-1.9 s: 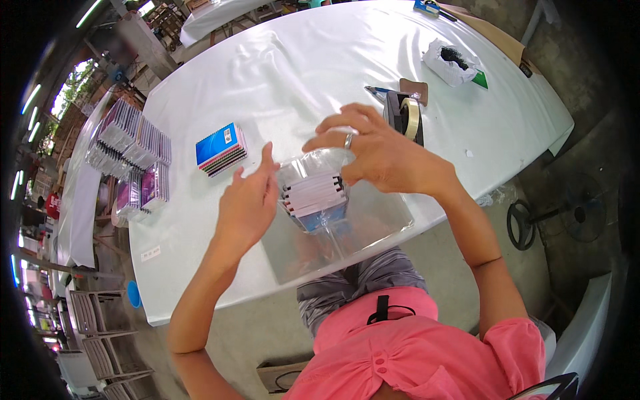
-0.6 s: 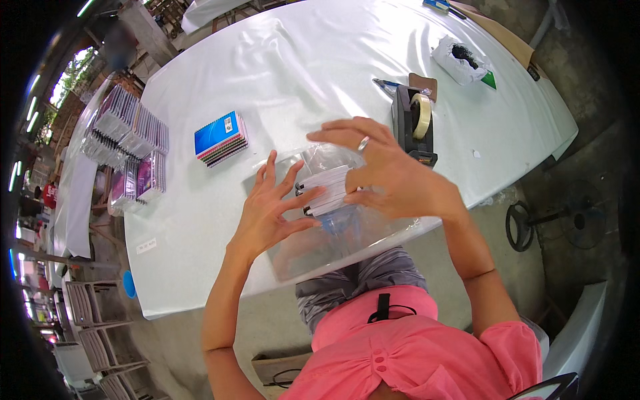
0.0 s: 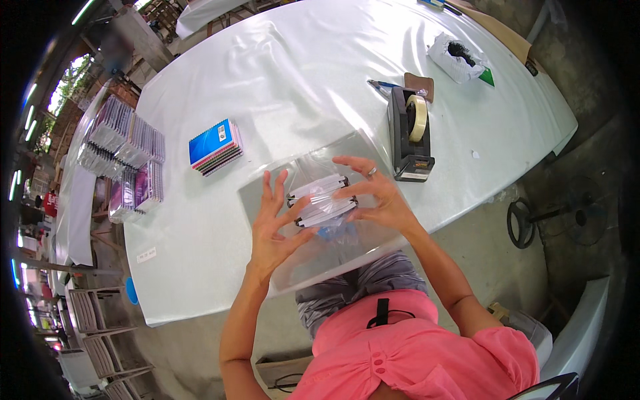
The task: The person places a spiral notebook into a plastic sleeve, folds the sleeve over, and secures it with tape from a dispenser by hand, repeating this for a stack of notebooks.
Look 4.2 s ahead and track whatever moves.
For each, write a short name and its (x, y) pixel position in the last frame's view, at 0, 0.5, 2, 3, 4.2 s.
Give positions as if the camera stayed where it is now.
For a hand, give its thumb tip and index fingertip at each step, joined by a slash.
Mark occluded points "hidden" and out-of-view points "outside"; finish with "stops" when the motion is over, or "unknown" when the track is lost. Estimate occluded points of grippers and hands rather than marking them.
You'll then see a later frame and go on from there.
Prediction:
plastic-wrapped bundle of spiral notebooks: (322, 203) (318, 201) (318, 207) (335, 201) (331, 204)
left hand: (314, 231)/(312, 199) (314, 217)/(316, 200) (312, 236)/(324, 183) (321, 223)/(330, 186) (323, 226)/(327, 184)
right hand: (346, 225)/(337, 198) (334, 206)/(328, 194) (345, 212)/(327, 193) (420, 142)/(418, 153) (338, 215)/(339, 227)

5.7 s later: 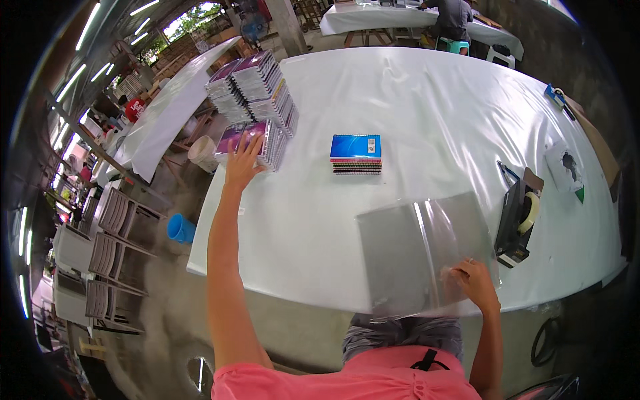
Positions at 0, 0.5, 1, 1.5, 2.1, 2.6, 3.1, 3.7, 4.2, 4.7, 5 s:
stack of spiral notebooks with blue cover: (356, 153) (356, 153) (356, 153) (356, 153) (356, 153) (355, 152) (346, 156) (405, 210) (425, 264) (423, 252) (426, 239)
left hand: (260, 169)/(262, 135) (258, 156)/(251, 128) (388, 317)/(416, 296) (386, 311)/(414, 286) (319, 143)/(309, 144) (337, 148)/(325, 144) (330, 154)/(313, 148) (394, 242)/(361, 159) (425, 291)/(403, 221) (411, 261)/(398, 225) (418, 233)/(406, 222)
right hand: (456, 274)/(456, 271) (465, 266)/(464, 260) (464, 279)/(469, 265) (470, 270)/(479, 253) (517, 254)/(547, 226) (378, 135)/(383, 152) (360, 132)/(363, 157) (417, 222)/(421, 182) (435, 287)/(456, 231) (430, 269)/(449, 225) (434, 233)/(434, 236)

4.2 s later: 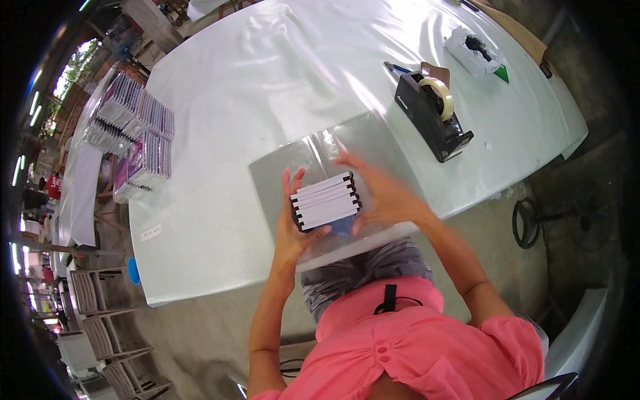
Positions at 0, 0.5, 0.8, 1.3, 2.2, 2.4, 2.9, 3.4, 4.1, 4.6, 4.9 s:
stack of spiral notebooks with blue cover: (326, 202) (323, 190) (324, 175) (328, 179) (328, 181) (328, 181) (328, 181) (322, 173) (326, 181) stops
clear plastic wrapping sheet: (335, 185) (335, 185) (335, 185) (335, 185) (335, 188) (334, 188) (332, 185) (319, 178) (325, 189) (314, 193) (314, 193)
left hand: (337, 231)/(284, 169) (310, 206)/(284, 174) (306, 174)/(297, 167) (307, 192)/(299, 179) (291, 227)/(287, 205) (292, 227)/(287, 206) (285, 223)/(280, 202) (319, 167)/(291, 157) (309, 172)/(287, 157) (287, 227)/(278, 201) (297, 243)/(297, 216)
right hand: (346, 222)/(341, 155) (334, 206)/(338, 152) (323, 167)/(334, 167) (344, 169)/(347, 174) (402, 176)/(412, 169) (403, 171)/(413, 166) (388, 173)/(390, 169) (330, 206)/(329, 192) (357, 191)/(332, 196) (355, 195)/(330, 197) (356, 197)/(332, 196)

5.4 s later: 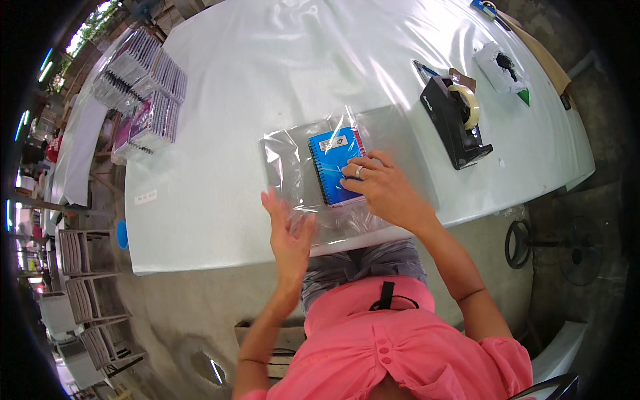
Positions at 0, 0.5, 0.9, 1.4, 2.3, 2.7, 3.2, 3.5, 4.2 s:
clear plastic wrapping sheet: (323, 180) (327, 177) (323, 178) (337, 174) (347, 176) (347, 175) (346, 175) (341, 174) (336, 174)
left hand: (308, 216)/(278, 189) (321, 233)/(304, 206) (316, 225)/(283, 203) (308, 196)/(312, 156) (330, 162)/(353, 151) (331, 161)/(354, 148) (333, 157)/(365, 115) (329, 153)/(364, 110) (323, 153)/(360, 107)
right hand: (365, 190)/(344, 184) (319, 193)/(333, 187) (319, 195)/(335, 192) (333, 186)/(341, 188) (375, 182)/(356, 175) (373, 188)/(358, 179) (376, 178)/(352, 171) (361, 198)/(350, 190) (475, 137)/(473, 141)

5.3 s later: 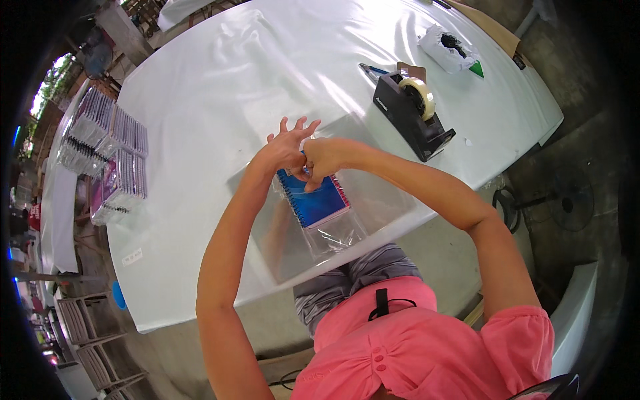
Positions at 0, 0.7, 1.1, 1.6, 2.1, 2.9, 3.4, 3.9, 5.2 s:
clear plastic wrapping sheet: (317, 200) (312, 196) (314, 193) (307, 192) (308, 198) (308, 194) (310, 193) (314, 197) (317, 194)
left hand: (304, 181)/(315, 121) (266, 157)/(281, 132) (282, 184)/(268, 176) (305, 225)/(250, 185) (300, 231)/(276, 202) (301, 204)/(298, 183) (296, 189)/(293, 167) (300, 193)/(302, 173) (294, 219)/(305, 175)
right hand: (309, 196)/(316, 183) (310, 193)/(331, 175) (309, 188)/(325, 168) (323, 217)/(323, 151) (338, 220)/(329, 180) (321, 191)/(322, 182) (316, 180)/(307, 167) (323, 186)/(305, 174) (444, 130)/(438, 131)

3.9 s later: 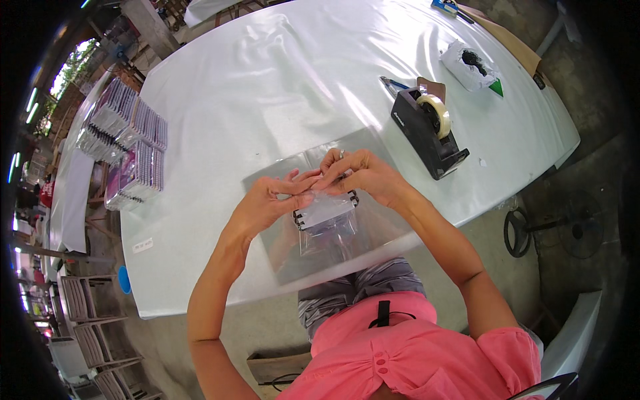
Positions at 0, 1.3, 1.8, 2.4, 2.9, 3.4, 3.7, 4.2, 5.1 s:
stack of spiral notebooks with blue cover: (325, 207) (329, 204) (330, 205) (331, 205) (331, 202) (316, 192) (311, 193) (314, 207) (317, 207)
clear plastic wrapping sheet: (325, 207) (329, 204) (330, 205) (331, 205) (331, 202) (316, 192) (308, 193) (313, 200) (315, 192)
left hand: (312, 202)/(316, 183) (304, 226)/(318, 185) unknown
right hand: (335, 197)/(318, 184) (460, 149)/(453, 150) (442, 180)/(444, 186) (339, 216)/(346, 232) (333, 219)/(351, 225) (313, 225)/(306, 211) (339, 219)/(311, 170) (370, 213)/(345, 199) (349, 177)/(345, 175)

